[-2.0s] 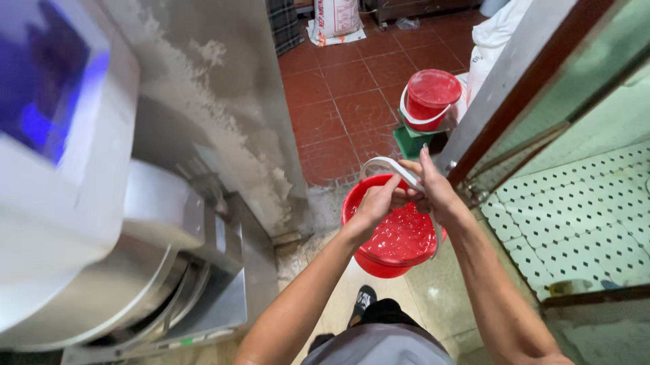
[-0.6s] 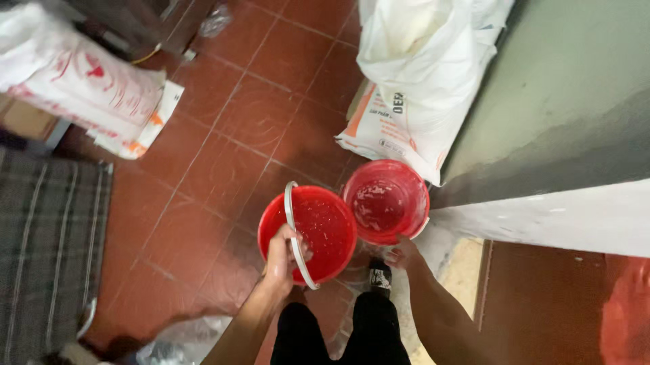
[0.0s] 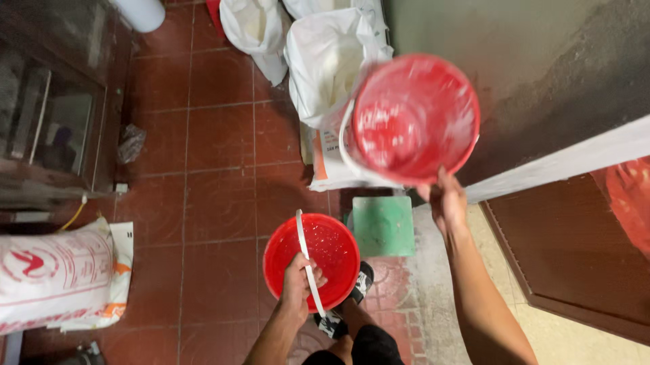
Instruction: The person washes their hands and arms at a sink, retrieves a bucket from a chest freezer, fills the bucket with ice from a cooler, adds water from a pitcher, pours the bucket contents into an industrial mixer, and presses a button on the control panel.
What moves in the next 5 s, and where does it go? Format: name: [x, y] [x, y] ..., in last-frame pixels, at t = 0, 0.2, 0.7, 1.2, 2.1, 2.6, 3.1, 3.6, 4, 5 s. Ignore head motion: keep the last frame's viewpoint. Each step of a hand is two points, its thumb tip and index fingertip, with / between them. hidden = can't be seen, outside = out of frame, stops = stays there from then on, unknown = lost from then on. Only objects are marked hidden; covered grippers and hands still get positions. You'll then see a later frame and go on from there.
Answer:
red bucket of ice with white handle: [311, 261] [308, 249] [330, 232] [369, 223] [360, 209] stops
flour-dusted red bucket: [414, 120] [418, 54] [396, 68] [396, 68] [396, 68] hidden hidden hidden hidden hidden
left hand: [308, 260]/[314, 266] [302, 243]/[308, 251] [333, 216]/[335, 225] [378, 216]/[373, 220] [579, 327]/[580, 340] outside outside outside outside outside
right hand: [444, 170]/[439, 176] [437, 104]/[428, 110] [430, 130]/[423, 133] [447, 288]/[441, 281] outside outside outside outside outside outside

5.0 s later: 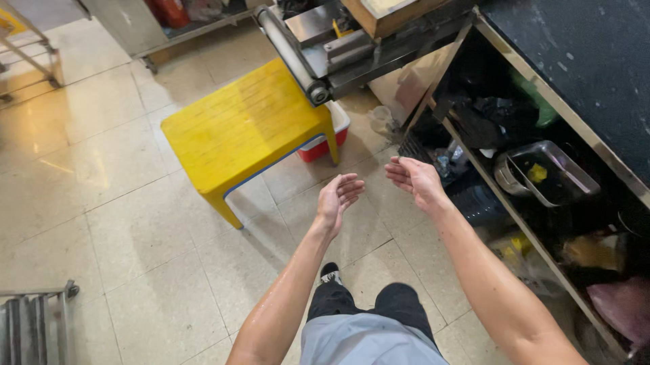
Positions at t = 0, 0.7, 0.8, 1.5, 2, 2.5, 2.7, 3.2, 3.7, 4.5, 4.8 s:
clear plastic pitcher: [383, 121] [383, 121] [383, 121] [382, 116] [378, 136] [370, 141] [366, 154] [325, 344] outside hidden hidden
left hand: [339, 176]/[356, 176] [378, 127]/[379, 126] [381, 130]/[379, 128] [378, 142]/[377, 142] [376, 156]/[374, 157] [362, 140]/[349, 140] [349, 150]/[340, 150] outside outside unknown
right hand: [404, 160]/[393, 161] [388, 134]/[386, 136] [386, 134]/[384, 135] [375, 123]/[379, 124] [376, 143]/[381, 143] [385, 149]/[386, 145] [388, 157]/[387, 150] [338, 311]/[322, 306] outside outside unknown

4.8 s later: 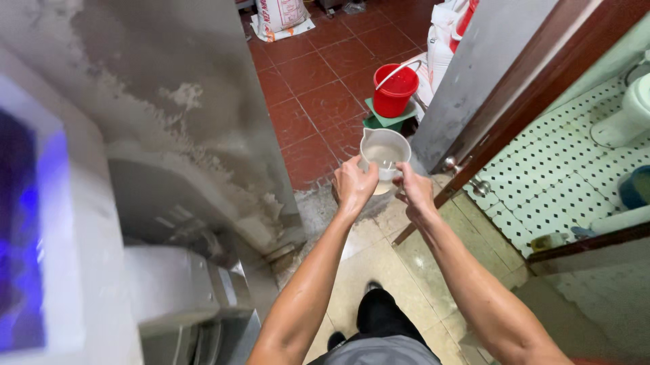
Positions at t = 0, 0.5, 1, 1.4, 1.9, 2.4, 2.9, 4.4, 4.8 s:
clear plastic pitcher: [385, 156] [382, 27] [381, 4] [397, 4] [393, 28] [376, 51] [372, 60] [364, 39] [341, 57]
left hand: [374, 162]/[365, 157] [360, 26]/[357, 33] outside outside outside outside outside outside outside
right hand: [400, 164]/[395, 171] [394, 49]/[391, 61] [391, 27]/[386, 33] [398, 23]/[391, 28] [387, 34]/[385, 41] [376, 48]/[369, 52] [382, 51]/[372, 58] [356, 38]/[355, 43] [330, 58]/[332, 63]

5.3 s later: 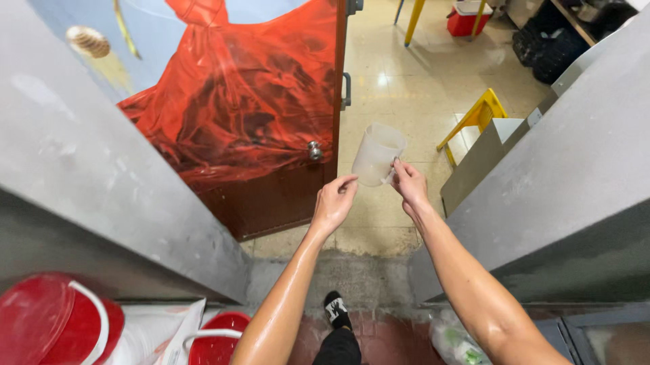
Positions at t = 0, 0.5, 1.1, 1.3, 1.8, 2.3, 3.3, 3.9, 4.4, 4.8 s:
clear plastic pitcher: [378, 154] [361, 68] [322, 101] [326, 108] [286, 63] [179, 49] [97, 36] [108, 57] stops
left hand: [354, 185]/[353, 177] [374, 58]/[375, 55] [362, 22]/[349, 23] [357, 29]/[344, 31] [274, 31]/[264, 34] [190, 51]/[183, 65] [107, 40]/[118, 47] [113, 57]/[124, 68] stops
right hand: [397, 164]/[391, 169] [374, 81]/[369, 84] [342, 88]/[337, 96] [342, 90]/[334, 95] [294, 59]/[294, 67] [196, 52]/[194, 60] [118, 42]/[120, 44] [101, 22]/[100, 29] [110, 28]/[112, 32] [118, 56]/[124, 68]

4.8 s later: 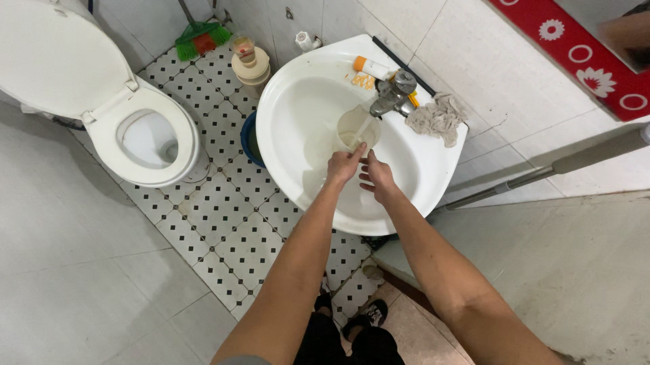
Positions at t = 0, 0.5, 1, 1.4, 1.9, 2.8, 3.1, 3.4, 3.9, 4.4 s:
left hand: [365, 147]/[358, 165] [329, 169]/[325, 169] [336, 174]/[323, 172] stops
right hand: [371, 152]/[362, 161] [354, 145]/[348, 161] [368, 145]/[365, 160] [370, 144]/[368, 159] [372, 141]/[367, 158] [371, 142]/[368, 158] [369, 142]/[366, 158] stops

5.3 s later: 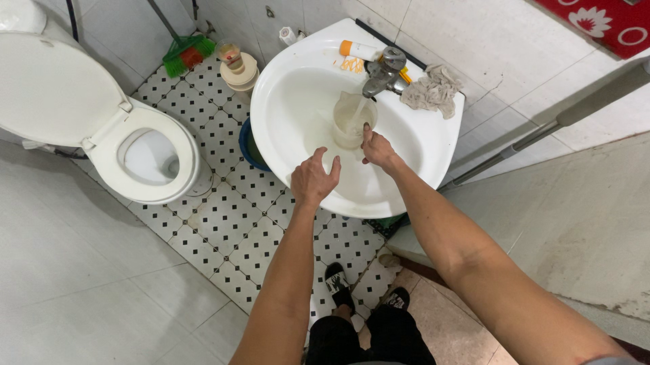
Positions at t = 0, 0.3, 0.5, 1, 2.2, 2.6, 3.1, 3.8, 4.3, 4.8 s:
clear plastic pitcher: [354, 120] [355, 120] [353, 121] [353, 122] [351, 121] [351, 121] [350, 121] [354, 133] [417, 243] outside
left hand: [336, 160]/[324, 152] [336, 160]/[322, 147] [336, 160]/[320, 144] [336, 161]/[321, 143] [336, 160]/[320, 143] [336, 161]/[321, 143] [336, 161]/[321, 143] [326, 159]/[321, 152] [355, 189]/[359, 196] [503, 359]/[499, 363]
right hand: [365, 124]/[363, 147] [366, 124]/[364, 146] [366, 124]/[363, 146] [365, 125]/[363, 148] [393, 82]/[389, 43] [388, 91]/[384, 48] [369, 124]/[383, 128] [367, 147]/[363, 153] [429, 253]/[415, 258] outside

